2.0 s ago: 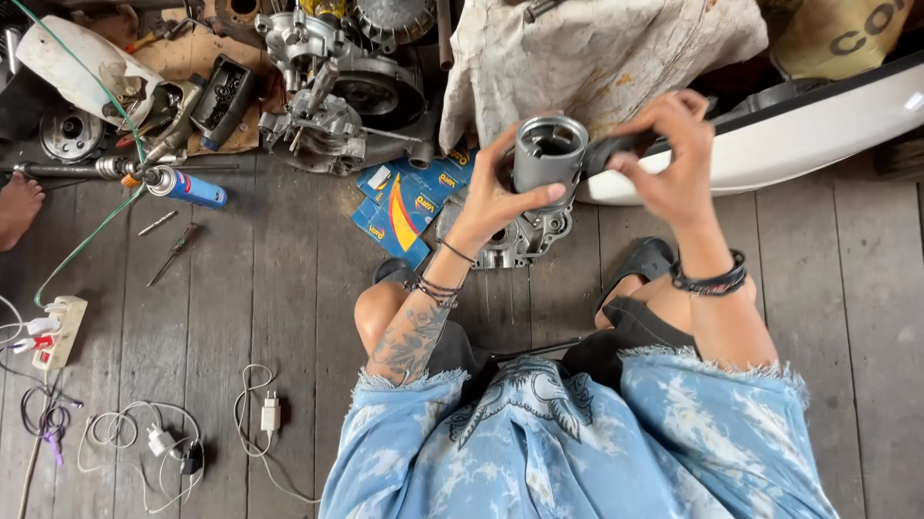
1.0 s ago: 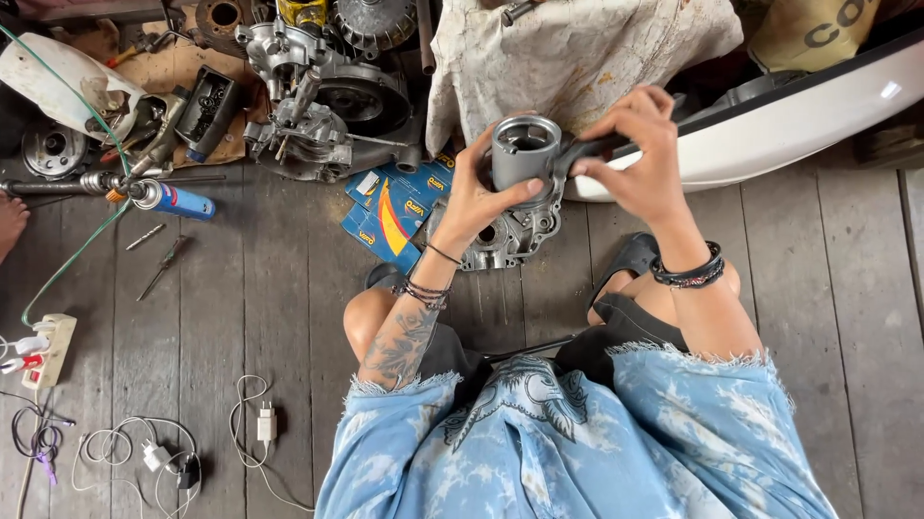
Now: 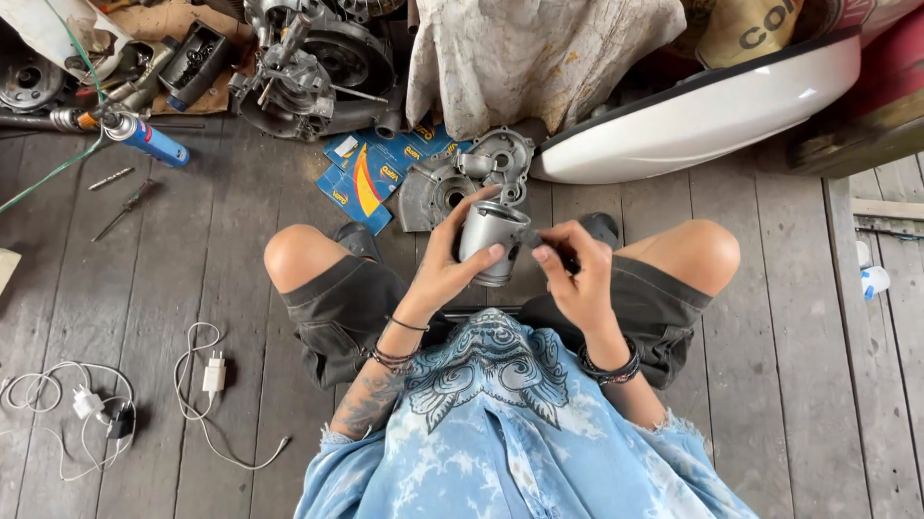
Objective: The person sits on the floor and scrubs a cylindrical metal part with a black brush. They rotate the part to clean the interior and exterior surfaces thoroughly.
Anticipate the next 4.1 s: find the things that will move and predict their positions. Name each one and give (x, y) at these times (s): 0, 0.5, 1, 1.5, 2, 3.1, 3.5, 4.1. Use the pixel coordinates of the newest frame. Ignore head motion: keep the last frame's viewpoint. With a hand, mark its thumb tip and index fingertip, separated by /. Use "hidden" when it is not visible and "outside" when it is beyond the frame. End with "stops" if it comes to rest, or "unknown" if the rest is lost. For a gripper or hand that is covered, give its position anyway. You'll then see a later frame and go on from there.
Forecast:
gray cylindrical metal piston: (492, 242) (500, 276) (495, 290) (472, 302) (467, 304) (480, 304) stops
black scrub brush: (550, 247) (559, 282) (561, 299) (542, 304) (533, 297) (557, 291) (548, 304) (552, 299)
left hand: (505, 250)/(501, 188) (515, 279)/(505, 217) (509, 298)/(501, 240) (467, 299)/(474, 251) (469, 310)/(467, 256) (479, 318)/(473, 253) (481, 328)/(474, 258) (485, 332)/(472, 267)
right hand: (537, 244)/(537, 242) (542, 275)/(544, 276) (540, 297)/(546, 304) (525, 300)/(530, 307) (504, 311)/(517, 297) (529, 326)/(540, 289) (513, 348)/(533, 306) (528, 333)/(542, 301)

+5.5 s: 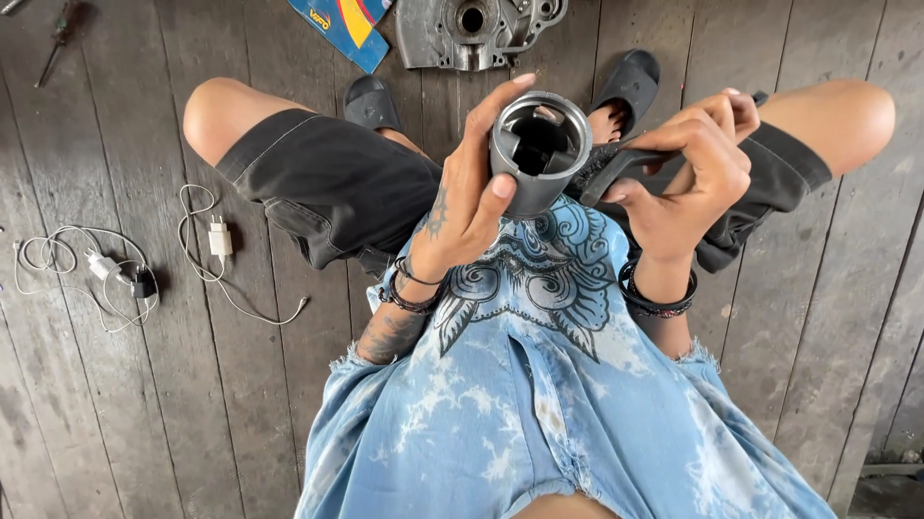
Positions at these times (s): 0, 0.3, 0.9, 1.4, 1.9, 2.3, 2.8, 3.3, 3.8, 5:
gray cylindrical metal piston: (539, 153) (546, 151) (541, 146) (531, 141) (524, 136) (523, 129) (524, 153) (534, 169) (526, 140) (495, 158)
black scrub brush: (653, 154) (660, 162) (640, 181) (630, 175) (623, 172) (643, 157) (629, 172) (649, 170) (639, 157) (610, 183)
left hand: (507, 175)/(521, 83) (525, 191)/(533, 97) (545, 191)/(542, 112) (531, 190)/(527, 113) (519, 186)/(507, 124) (526, 182)/(505, 124) (498, 204)/(506, 88) (504, 219)/(524, 88) (539, 200)/(488, 103) (527, 208)/(495, 88)
right hand: (607, 208)/(633, 152) (605, 223)/(629, 158) (575, 236)/(607, 182) (560, 225)/(597, 180) (557, 233)/(591, 185) (578, 198)/(618, 154) (573, 239)/(596, 184) (587, 231)/(617, 173) (568, 206)/(609, 155) (530, 248)/(574, 194)

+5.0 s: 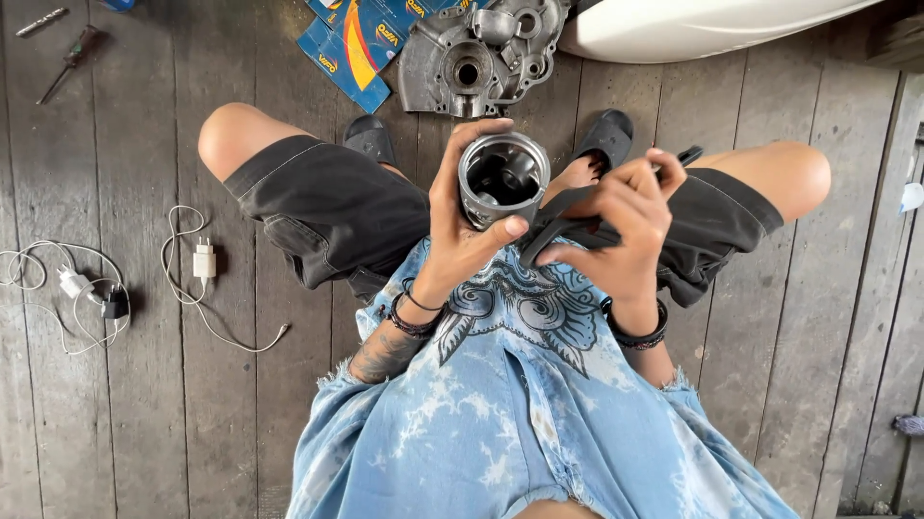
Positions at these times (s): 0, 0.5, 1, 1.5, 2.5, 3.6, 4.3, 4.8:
gray cylindrical metal piston: (502, 180) (506, 183) (515, 177) (506, 174) (514, 178) (491, 200) (499, 187) (537, 195)
black scrub brush: (599, 211) (602, 210) (610, 206) (601, 205) (625, 185) (615, 178) (578, 218) (609, 225)
left hand: (530, 223)/(504, 121) (498, 212)/(497, 120) (527, 213)/(503, 115) (516, 209)/(492, 114) (535, 208)/(508, 123) (485, 223)/(497, 124) (494, 204)/(468, 105) (533, 213)/(515, 119)
right hand: (528, 265)/(566, 220) (536, 263)/(570, 218) (542, 244)/(576, 206) (533, 250)/(571, 210) (529, 262)/(561, 212) (549, 225)/(584, 182) (596, 247)/(557, 188) (524, 249)/(595, 167)

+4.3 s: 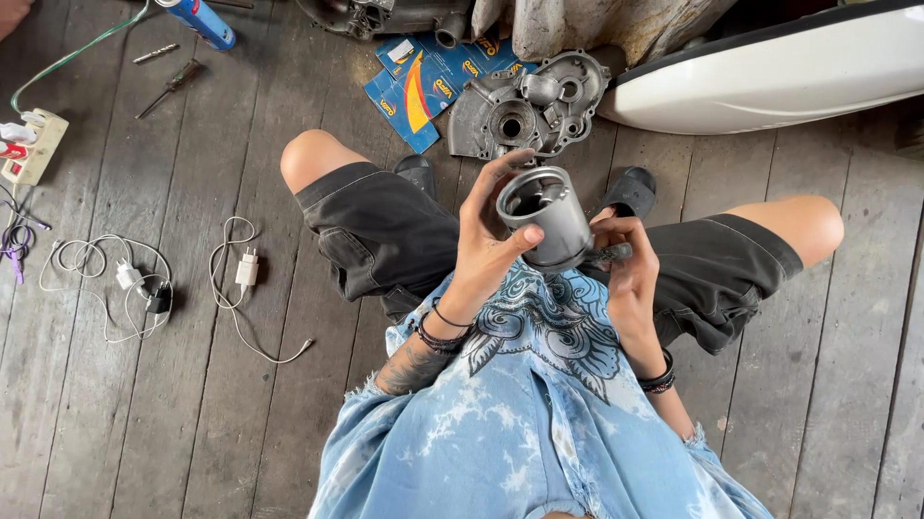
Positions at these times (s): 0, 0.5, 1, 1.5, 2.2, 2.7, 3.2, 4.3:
gray cylindrical metal piston: (546, 218) (577, 230) (576, 237) (553, 243) (564, 261) (554, 267) (562, 271) (567, 271)
black scrub brush: (612, 255) (641, 263) (652, 241) (631, 281) (645, 255) (642, 263) (652, 268) (657, 279)
left hand: (541, 230)/(525, 148) (573, 244)/(563, 164) (580, 281)/(588, 196) (578, 286)/(568, 205) (598, 308)/(591, 223) (588, 314)/(582, 233) (596, 319)/(592, 237) (599, 322)/(593, 242)
right hand: (628, 280)/(593, 229) (561, 276)/(631, 211) (613, 278)/(650, 190) (602, 285)/(610, 273) (632, 248)/(627, 240) (624, 257)/(623, 250) (633, 262)/(631, 254) (635, 274)/(633, 264)

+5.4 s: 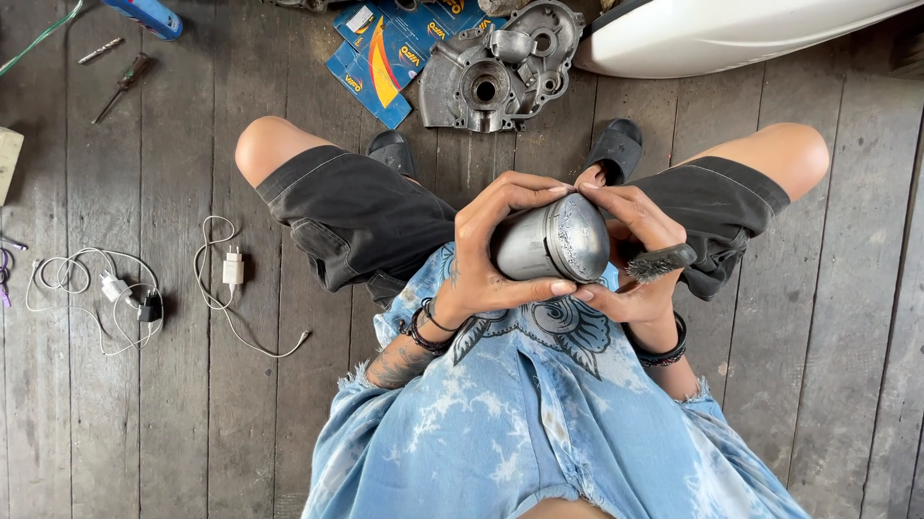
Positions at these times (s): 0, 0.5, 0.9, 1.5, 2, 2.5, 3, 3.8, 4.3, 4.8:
gray cylindrical metal piston: (553, 241) (556, 237) (554, 229) (554, 229) (555, 232) (548, 217) (534, 216) (529, 234) (537, 236) (533, 214)
black scrub brush: (650, 261) (641, 280) (635, 269) (648, 236) (637, 248) (626, 249) (636, 205) (615, 233) (624, 237) (602, 259)
left hand: (574, 288)/(559, 197) (572, 279)/(563, 193) (552, 257)/(546, 185) (551, 245)/(555, 173) (543, 261)/(550, 162) (560, 248)/(559, 159) (560, 263)/(548, 165) (569, 271)/(550, 187) (576, 272)/(563, 191) (567, 247)/(553, 173)
right hand: (565, 304)/(585, 189) (554, 286)/(590, 189) (569, 280)/(576, 176) (584, 263)/(583, 165) (565, 277)/(579, 167) (559, 269)/(592, 156) (660, 235)/(628, 149) (595, 228)/(594, 218) (600, 232)/(600, 235) (568, 256)/(570, 257)

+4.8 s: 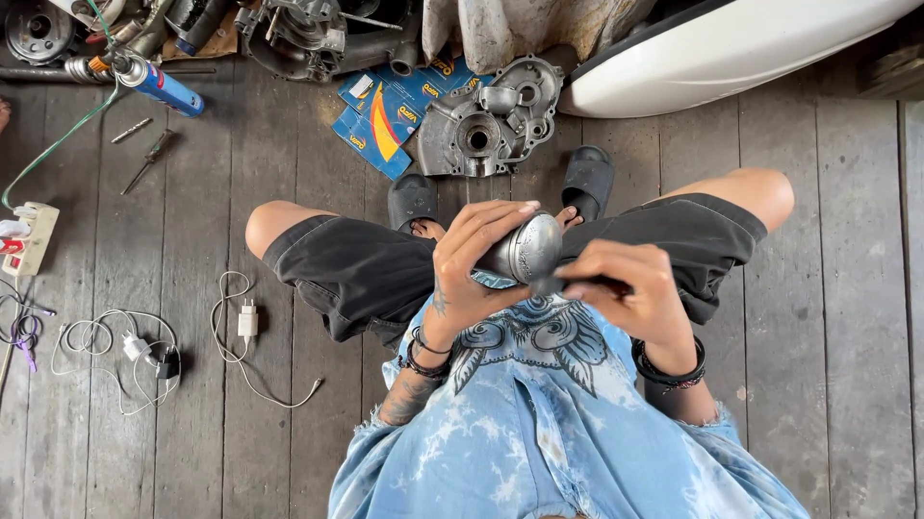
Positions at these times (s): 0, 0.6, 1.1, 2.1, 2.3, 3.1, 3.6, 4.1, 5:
black scrub brush: (589, 285) (602, 273) (600, 273) (613, 244) (603, 280) (609, 252) (606, 251) (604, 259) (599, 264)
left hand: (554, 275)/(534, 211) (556, 273)/(540, 215) (552, 266)/(538, 208) (568, 272)/(551, 210) (566, 276)/(550, 212) (564, 270)/(551, 217) (560, 265)/(546, 214) (558, 261)/(541, 209) (548, 254)/(529, 203)
right hand: (557, 284)/(560, 286) (570, 277)/(579, 277) (570, 271)/(581, 278) (592, 237)/(597, 241) (577, 276)/(589, 283) (577, 246)/(584, 245) (577, 242)/(582, 241) (571, 255)/(580, 254) (562, 263)/(569, 263)

